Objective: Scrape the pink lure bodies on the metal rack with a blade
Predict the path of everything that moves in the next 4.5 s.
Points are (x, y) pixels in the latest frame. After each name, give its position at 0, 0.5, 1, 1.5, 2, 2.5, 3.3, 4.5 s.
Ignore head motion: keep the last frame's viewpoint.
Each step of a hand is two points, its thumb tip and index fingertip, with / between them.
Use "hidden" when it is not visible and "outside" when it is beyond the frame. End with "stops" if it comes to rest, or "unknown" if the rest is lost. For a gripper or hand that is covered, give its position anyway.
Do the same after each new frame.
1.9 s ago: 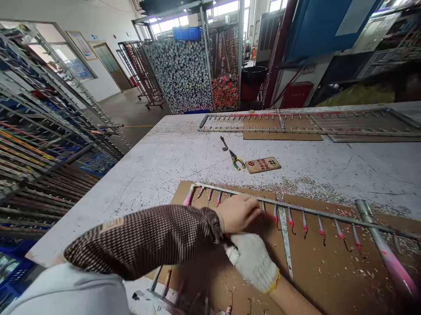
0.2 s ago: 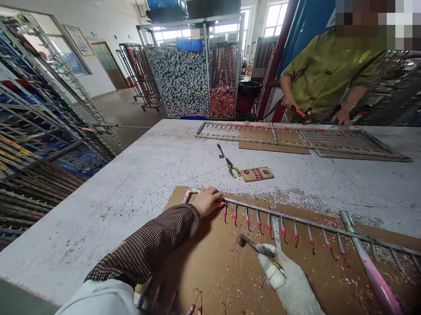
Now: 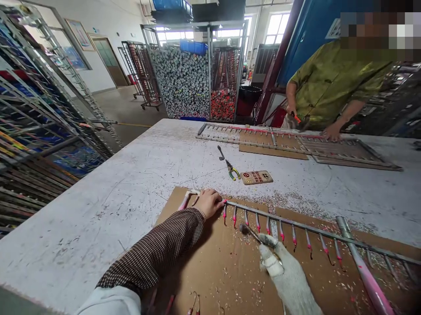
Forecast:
metal scraping tool with a bent head: (258, 239) (238, 208) (237, 209) (252, 196) (235, 210) (247, 198) (249, 196) (250, 205)
right hand: (261, 244)/(256, 238) (240, 214)/(237, 205) (241, 215)/(238, 205) (246, 210)/(249, 196) (243, 215)/(243, 204) (246, 210)/(248, 198) (245, 213)/(245, 199) (252, 212)/(252, 203)

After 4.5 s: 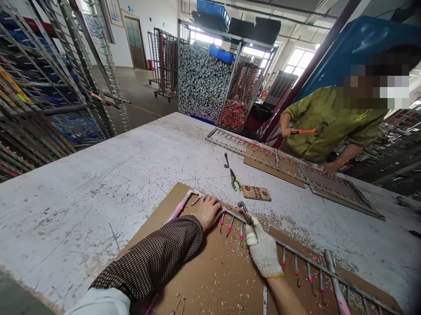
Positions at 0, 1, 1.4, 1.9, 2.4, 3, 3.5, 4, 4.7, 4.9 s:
metal scraping tool with a bent head: (248, 219) (236, 222) (235, 223) (251, 208) (233, 223) (233, 222) (246, 207) (236, 223) (241, 217) (235, 219)
right hand: (249, 226)/(249, 217) (241, 229)/(238, 216) (242, 228)/(238, 215) (245, 224)/(246, 210) (241, 228)/(236, 214) (242, 229)/(236, 214) (244, 225)/(242, 210) stops

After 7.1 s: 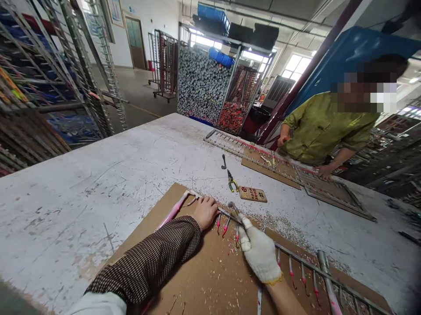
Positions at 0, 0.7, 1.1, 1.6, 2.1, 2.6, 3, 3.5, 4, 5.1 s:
metal scraping tool with a bent head: (239, 218) (245, 212) (249, 211) (235, 226) (246, 212) (235, 227) (240, 222) (234, 224) (241, 214) (231, 221)

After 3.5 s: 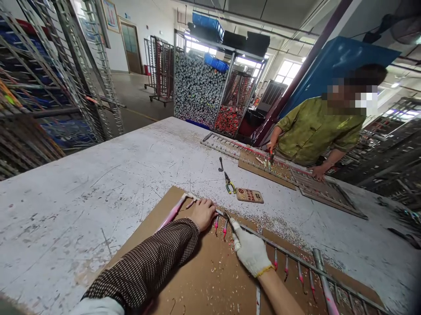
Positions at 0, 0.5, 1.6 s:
metal scraping tool with a bent head: (232, 225) (239, 215) (229, 222)

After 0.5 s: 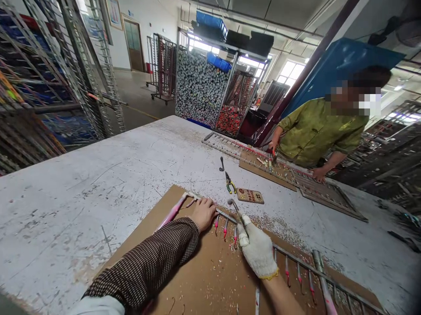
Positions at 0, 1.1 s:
metal scraping tool with a bent head: (239, 216) (229, 223)

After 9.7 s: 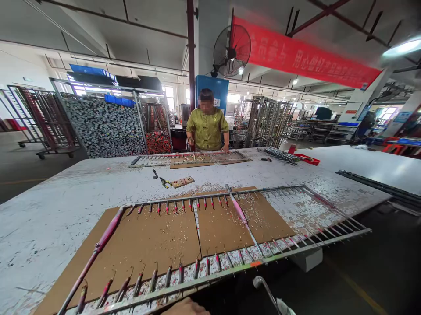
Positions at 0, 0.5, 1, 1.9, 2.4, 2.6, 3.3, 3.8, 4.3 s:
metal scraping tool with a bent head: hidden hidden (251, 274) hidden hidden hidden (192, 210) (185, 206) (185, 199)

